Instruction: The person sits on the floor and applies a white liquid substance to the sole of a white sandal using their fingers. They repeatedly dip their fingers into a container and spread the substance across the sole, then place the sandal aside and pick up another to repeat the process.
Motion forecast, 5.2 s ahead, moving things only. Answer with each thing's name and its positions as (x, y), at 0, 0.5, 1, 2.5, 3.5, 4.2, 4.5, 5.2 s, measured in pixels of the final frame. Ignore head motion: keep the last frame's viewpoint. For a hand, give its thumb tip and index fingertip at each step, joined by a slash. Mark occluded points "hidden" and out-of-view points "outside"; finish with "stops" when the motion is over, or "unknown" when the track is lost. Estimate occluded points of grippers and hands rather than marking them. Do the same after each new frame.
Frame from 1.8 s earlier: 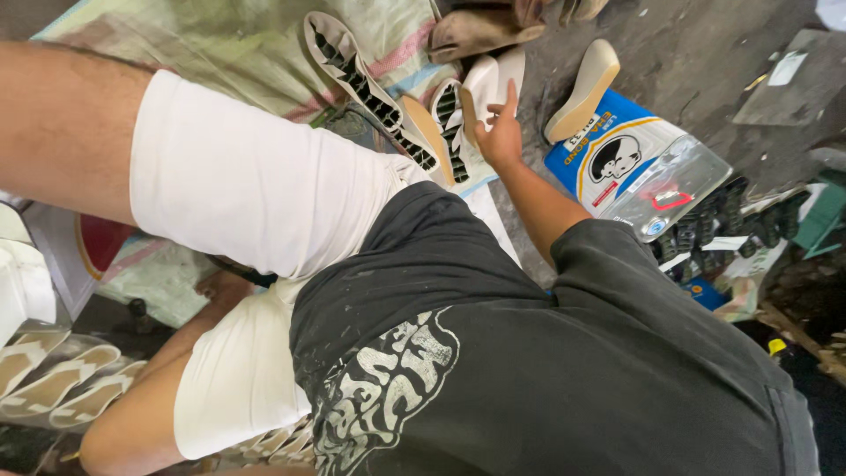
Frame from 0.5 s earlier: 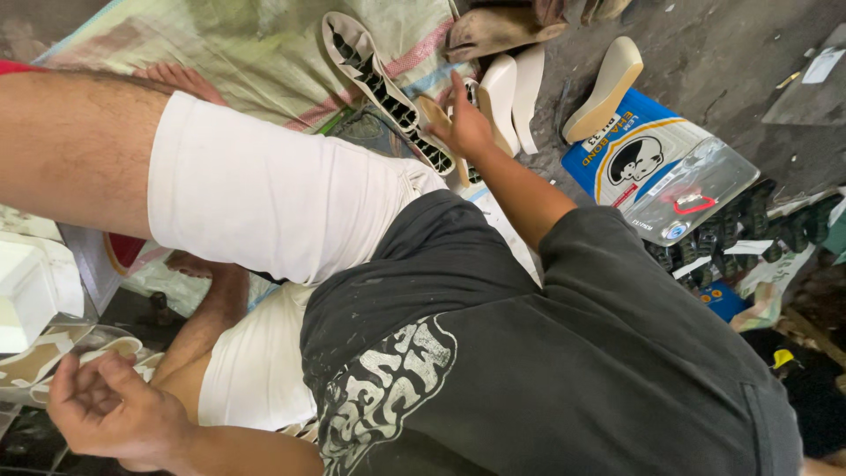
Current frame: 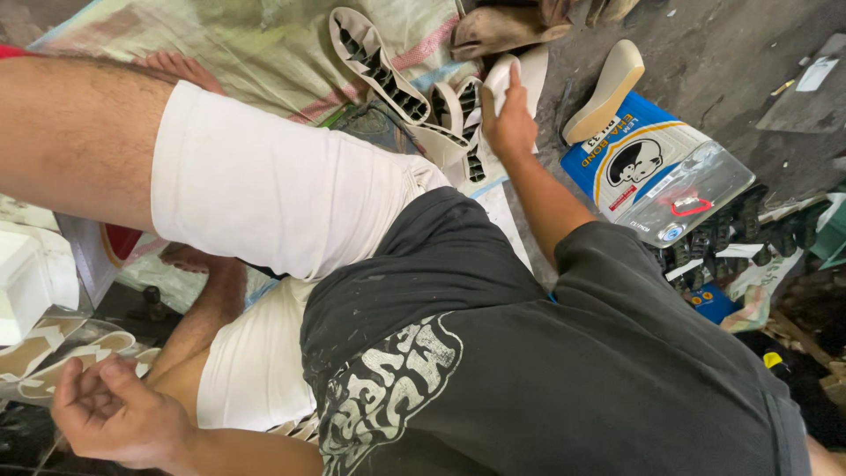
white wedge sandal sole with dark ribbed underside: (440, 145) (469, 157) (529, 96) (186, 461) outside outside outside (205, 420)
left hand: (103, 362)/(67, 359) (135, 336)/(102, 326) (109, 377)/(68, 336) outside/(121, 458) outside/(107, 470) outside outside outside/(148, 428)
right hand: (487, 103)/(515, 59) (472, 174)/(517, 114) (572, 170)/(697, 116) outside/(38, 398) outside outside outside outside/(18, 327)

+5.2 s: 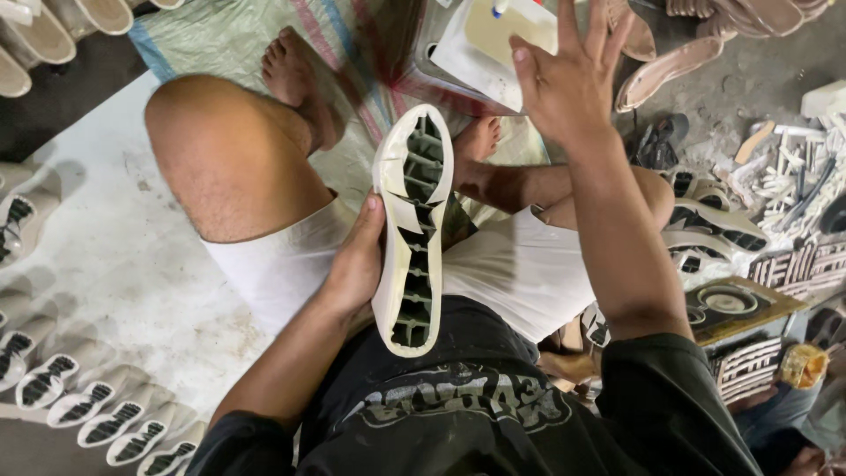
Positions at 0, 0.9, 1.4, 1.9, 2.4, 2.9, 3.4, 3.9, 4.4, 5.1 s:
white wedge sandal sole with dark ribbed underside: (412, 231) (430, 274) (431, 273) (422, 259) (428, 240) (396, 209) (389, 196) (423, 195) (424, 199) (396, 192)
left hand: (375, 198)/(409, 178) (406, 233)/(433, 196) (407, 238)/(432, 199) (398, 235)/(420, 178) (388, 227)/(400, 178) (357, 198)/(387, 180) (357, 201)/(377, 167) (401, 222)/(392, 166) (405, 229)/(396, 173) (375, 210)/(382, 179)
right hand: (524, 48)/(516, 50) (472, 289)/(430, 220) (490, 321)/(431, 248) (494, 324)/(433, 246) (524, 341)/(438, 250) (553, 157)/(498, 141) (547, 97)/(540, 111) (491, 283)/(430, 226) (493, 300)/(438, 230) (546, 99)/(517, 86)

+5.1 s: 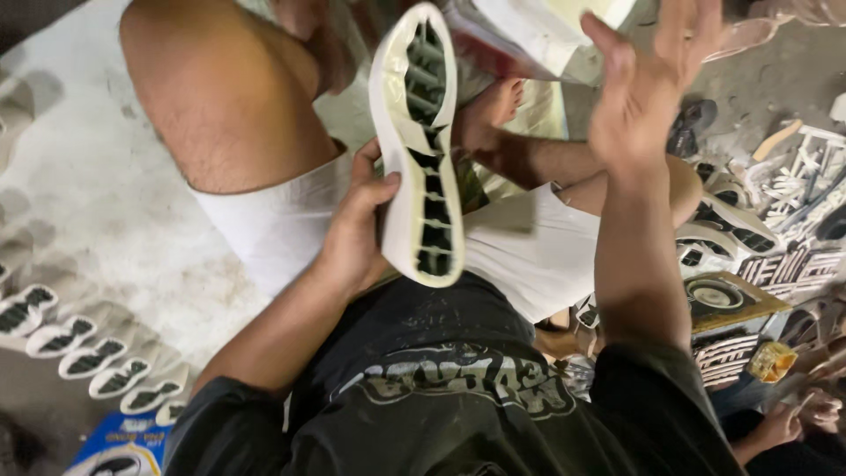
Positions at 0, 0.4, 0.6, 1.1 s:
white wedge sandal sole with dark ribbed underside: (419, 148) (420, 119) (443, 120) (444, 134)
left hand: (394, 168)/(401, 129) (379, 147)/(398, 109) (406, 159)/(408, 99) (412, 166)/(408, 102)
right hand: (613, 62)/(577, 40) (612, 46)/(592, 54) (566, 235)/(483, 185) (506, 329)/(444, 248)

